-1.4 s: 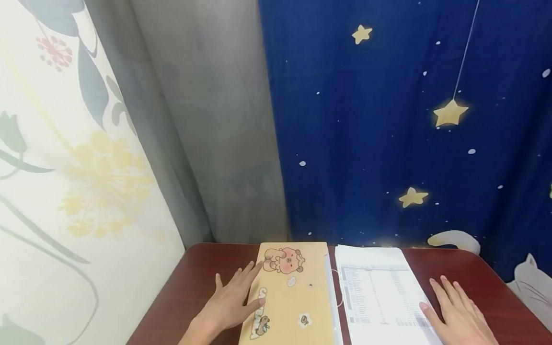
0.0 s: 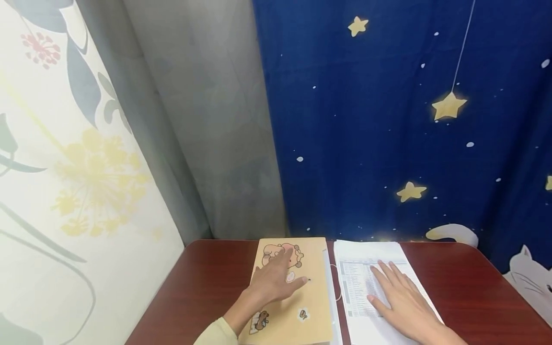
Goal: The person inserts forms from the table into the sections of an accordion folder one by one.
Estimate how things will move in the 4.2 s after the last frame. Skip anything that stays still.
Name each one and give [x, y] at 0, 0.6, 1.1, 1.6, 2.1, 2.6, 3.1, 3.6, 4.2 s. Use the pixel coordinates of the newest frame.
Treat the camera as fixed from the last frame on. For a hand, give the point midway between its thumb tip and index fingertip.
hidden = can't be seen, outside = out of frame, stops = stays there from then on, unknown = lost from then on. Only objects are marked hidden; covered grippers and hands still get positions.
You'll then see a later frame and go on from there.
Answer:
left hand: [294, 262] [310, 261] [317, 263] [320, 265] [320, 267] [320, 271] [318, 263] [309, 256] [297, 246]
right hand: [366, 284] [340, 280] [329, 280] [326, 285] unknown

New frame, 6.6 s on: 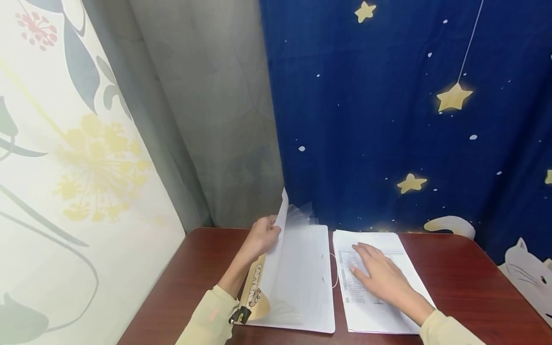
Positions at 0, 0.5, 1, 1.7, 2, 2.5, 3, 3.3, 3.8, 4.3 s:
white printed form: [379, 278] [379, 278] [379, 278] [384, 280] [387, 281] [385, 281] [381, 266] [375, 255] [352, 245] [338, 243]
left hand: [275, 224] [276, 222] [279, 221] [282, 220] [282, 221] [284, 223] [285, 221] [286, 221] [288, 222] [290, 225]
right hand: [349, 258] [396, 271] [409, 280] [415, 284] [418, 278] [412, 270] [409, 258] [405, 250] [383, 242] [368, 241]

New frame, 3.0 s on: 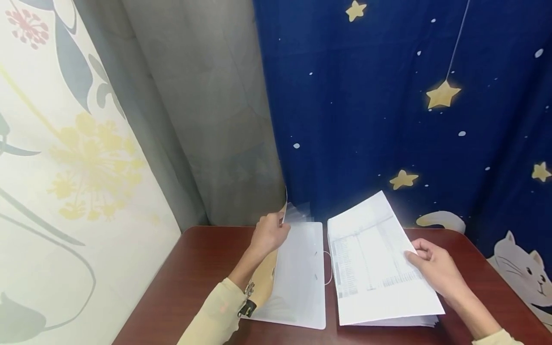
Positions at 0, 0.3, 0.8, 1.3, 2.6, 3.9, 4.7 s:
white printed form: [375, 261] [369, 250] [346, 241] [333, 239] [319, 241] [304, 243] [297, 249]
left hand: [280, 219] [281, 219] [283, 220] [286, 223] [287, 227] stops
right hand: [402, 253] [398, 245] [377, 237] [362, 236] [345, 236] [318, 240] [300, 250]

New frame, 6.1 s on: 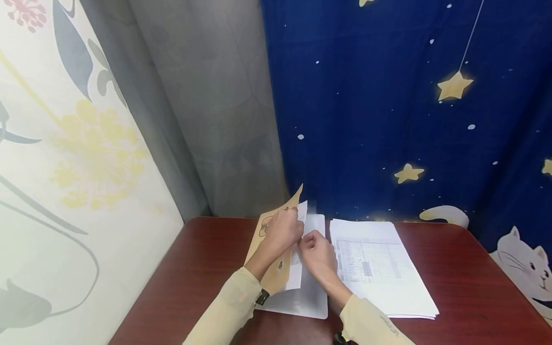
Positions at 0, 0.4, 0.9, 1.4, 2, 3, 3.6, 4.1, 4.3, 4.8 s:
right hand: [297, 242] [313, 238] [349, 242] [381, 248] [405, 259] [404, 268] [406, 272] [408, 270] [411, 267] [410, 262]

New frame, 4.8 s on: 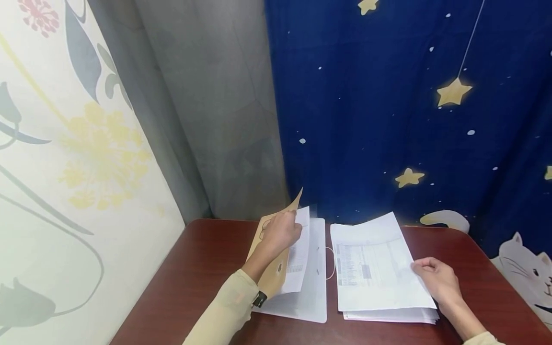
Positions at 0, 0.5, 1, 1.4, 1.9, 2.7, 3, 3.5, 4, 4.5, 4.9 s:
white printed form: [376, 265] [375, 261] [372, 256] [364, 255] [354, 254] [349, 248] [342, 248] [329, 249] [316, 248] stops
right hand: [410, 266] [410, 261] [408, 253] [401, 252] [389, 250] [383, 246] [375, 248] [360, 250] [342, 251] [333, 250] [326, 253]

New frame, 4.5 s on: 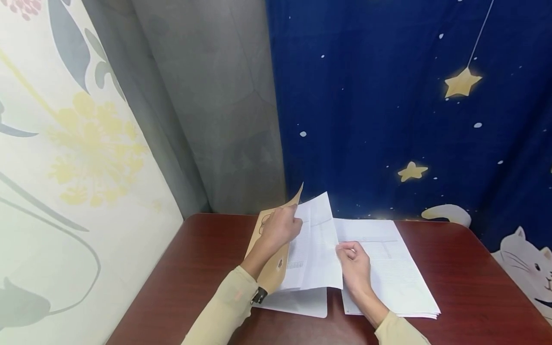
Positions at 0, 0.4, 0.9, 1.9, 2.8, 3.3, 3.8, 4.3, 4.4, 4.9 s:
white printed form: [314, 244] [314, 246] [313, 247] [306, 259] [308, 267] stops
right hand: [334, 248] [327, 250] [320, 253] [307, 257] [309, 254] [324, 258] [339, 267] [363, 272] [370, 272] [396, 265]

